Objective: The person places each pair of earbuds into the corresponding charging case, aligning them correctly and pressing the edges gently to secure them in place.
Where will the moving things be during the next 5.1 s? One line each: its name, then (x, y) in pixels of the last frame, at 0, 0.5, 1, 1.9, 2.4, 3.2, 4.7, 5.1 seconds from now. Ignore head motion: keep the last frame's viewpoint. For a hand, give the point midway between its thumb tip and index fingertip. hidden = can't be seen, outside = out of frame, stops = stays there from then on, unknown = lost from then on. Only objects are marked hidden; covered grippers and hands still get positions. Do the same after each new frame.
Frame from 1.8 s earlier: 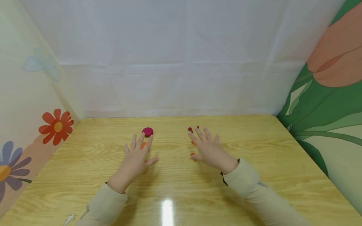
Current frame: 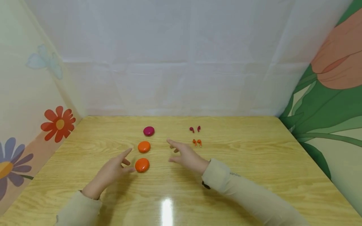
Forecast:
round orange charging case: (143, 165) (143, 165) (143, 165) (143, 165) (142, 165) (143, 164) (163, 155) (168, 150)
left hand: (135, 160) (133, 163) (131, 164) (134, 166) (136, 166) (141, 165) (160, 153) (166, 152)
right hand: (170, 151) (167, 153) (162, 157) (154, 163) (150, 164) (148, 165) (167, 158) (173, 152)

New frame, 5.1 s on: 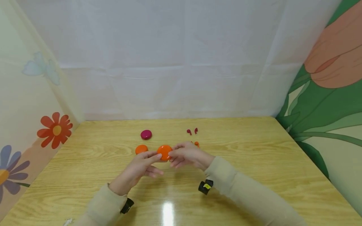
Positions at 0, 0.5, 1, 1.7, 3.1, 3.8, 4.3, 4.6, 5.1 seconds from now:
round orange charging case: (165, 153) (169, 148) (173, 144) (177, 139) (178, 137) (178, 137) (170, 139) (167, 141) (166, 142)
left hand: (163, 154) (169, 151) (173, 147) (177, 141) (178, 140) (178, 141) (169, 143) (166, 145) (165, 146)
right hand: (171, 155) (176, 147) (178, 141) (181, 136) (181, 132) (184, 132) (198, 145) (206, 154) (205, 160)

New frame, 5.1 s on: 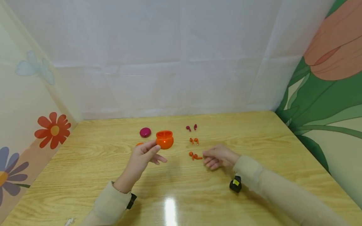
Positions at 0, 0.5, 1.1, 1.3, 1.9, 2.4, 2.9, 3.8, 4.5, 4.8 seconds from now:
round orange charging case: (165, 140) (164, 140) (163, 141) (163, 141) (164, 141) (165, 141) (166, 141) (170, 140) (176, 139) (176, 139)
orange earbud: (197, 157) (197, 157) (196, 156) (196, 156) (198, 155) (201, 153) (206, 145) (204, 136) (203, 133) (200, 133)
left hand: (164, 144) (163, 144) (162, 144) (162, 145) (163, 145) (164, 145) (166, 145) (169, 144) (175, 143) (176, 143)
right hand: (205, 157) (201, 159) (201, 161) (201, 161) (201, 161) (205, 158) (211, 147) (208, 142) (207, 137) (204, 139)

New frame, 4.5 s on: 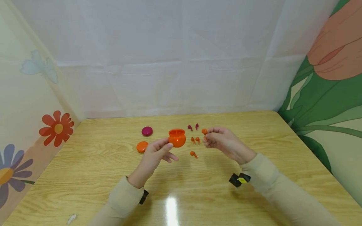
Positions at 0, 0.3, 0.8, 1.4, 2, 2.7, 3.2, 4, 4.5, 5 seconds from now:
round orange charging case: (177, 138) (178, 138) (180, 139) (183, 141) (183, 140) (183, 141) (184, 142) (183, 140) stops
orange earbud: (205, 132) (201, 133) (194, 133) (187, 132) (183, 132) (180, 137) (180, 137) (182, 134) hidden hidden
right hand: (209, 137) (205, 138) (198, 138) (191, 137) (186, 138) (186, 139) (183, 140) (185, 137) (188, 134) (187, 137)

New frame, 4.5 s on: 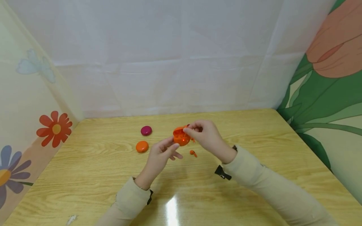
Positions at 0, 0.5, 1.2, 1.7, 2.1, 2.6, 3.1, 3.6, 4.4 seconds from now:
round orange charging case: (182, 137) (183, 137) (181, 136) (176, 135) stops
left hand: (181, 141) (183, 141) (181, 141) (175, 141) stops
right hand: (188, 133) (187, 136) (198, 133) (202, 142) (203, 151) (202, 154) (198, 156) stops

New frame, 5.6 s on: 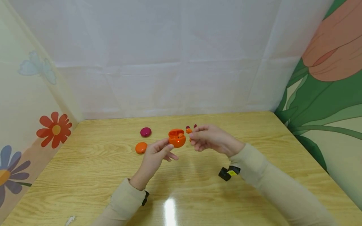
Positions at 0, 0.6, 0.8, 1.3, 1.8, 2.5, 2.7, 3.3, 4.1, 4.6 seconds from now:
orange earbud: (189, 131) (187, 130) (187, 131) (185, 128) (181, 129) (178, 133) stops
right hand: (194, 137) (191, 136) (191, 136) (189, 134) (184, 136) (183, 134) (181, 132) (180, 136) (189, 130) (189, 131)

